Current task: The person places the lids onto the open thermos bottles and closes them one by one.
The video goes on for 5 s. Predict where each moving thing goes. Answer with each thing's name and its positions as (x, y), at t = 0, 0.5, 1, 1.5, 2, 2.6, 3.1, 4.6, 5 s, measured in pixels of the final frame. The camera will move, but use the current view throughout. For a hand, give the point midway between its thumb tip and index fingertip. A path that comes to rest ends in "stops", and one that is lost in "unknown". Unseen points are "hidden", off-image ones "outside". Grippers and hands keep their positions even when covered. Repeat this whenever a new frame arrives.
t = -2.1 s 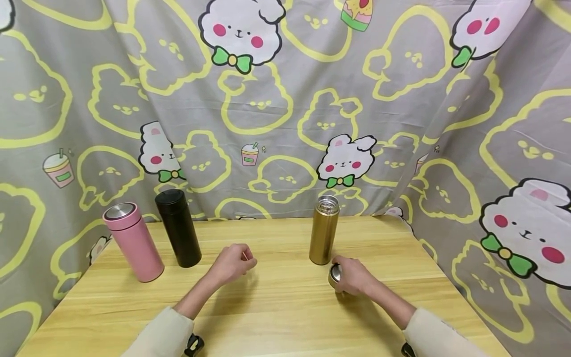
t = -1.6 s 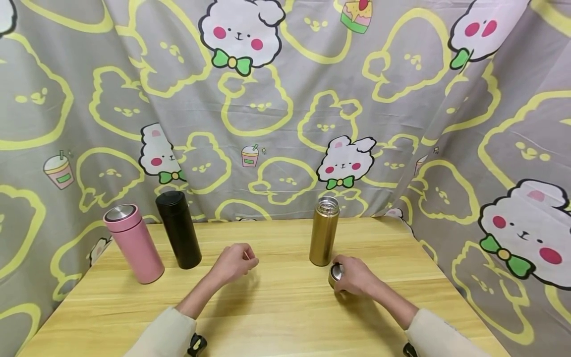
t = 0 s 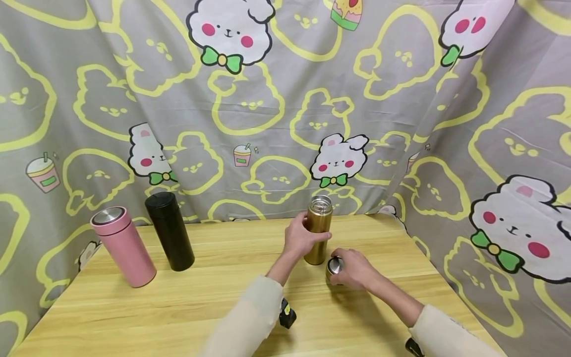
gold thermos bottle: (318, 232) (312, 235) (291, 250) (276, 256) stops
gold lid with silver top: (335, 270) (335, 271) (331, 270) (327, 270) (323, 265) (315, 233) (298, 204) (275, 222) (274, 222)
left hand: (322, 224) (316, 228) (296, 244) (281, 252) stops
right hand: (333, 273) (332, 273) (329, 272) (325, 272) (323, 265) (312, 234) (295, 205) (270, 224) (270, 219)

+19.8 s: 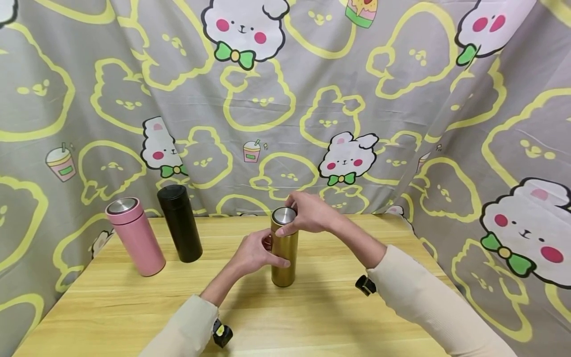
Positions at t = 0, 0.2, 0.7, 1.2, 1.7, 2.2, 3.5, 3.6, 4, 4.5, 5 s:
gold thermos bottle: (284, 253) (284, 253) (283, 253) (283, 253) (284, 254) (283, 254) (284, 253) (283, 253) (284, 254) (284, 254) (254, 245)
gold lid with silver top: (285, 219) (284, 220) (284, 220) (284, 220) (284, 220) (284, 220) (284, 221) (284, 221) (285, 221) (285, 222) (251, 213)
left hand: (287, 252) (287, 252) (287, 252) (287, 252) (287, 253) (287, 253) (287, 254) (288, 254) (288, 254) (287, 253) (255, 245)
right hand: (282, 222) (282, 221) (281, 222) (281, 222) (283, 221) (281, 222) (281, 224) (282, 224) (282, 223) (281, 224) (297, 221)

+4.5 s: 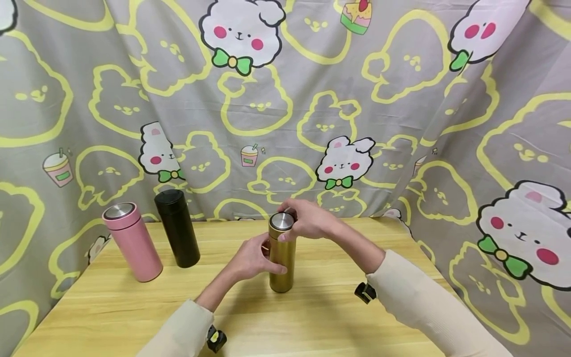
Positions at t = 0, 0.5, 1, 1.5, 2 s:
gold thermos bottle: (282, 258) (252, 249) (195, 248) (172, 257) (166, 259)
gold lid with silver top: (282, 225) (248, 216) (187, 214) (161, 224) (153, 225)
left hand: (284, 257) (253, 249) (195, 248) (172, 258) (165, 262)
right hand: (278, 228) (294, 224) (319, 224) (323, 231) (322, 234)

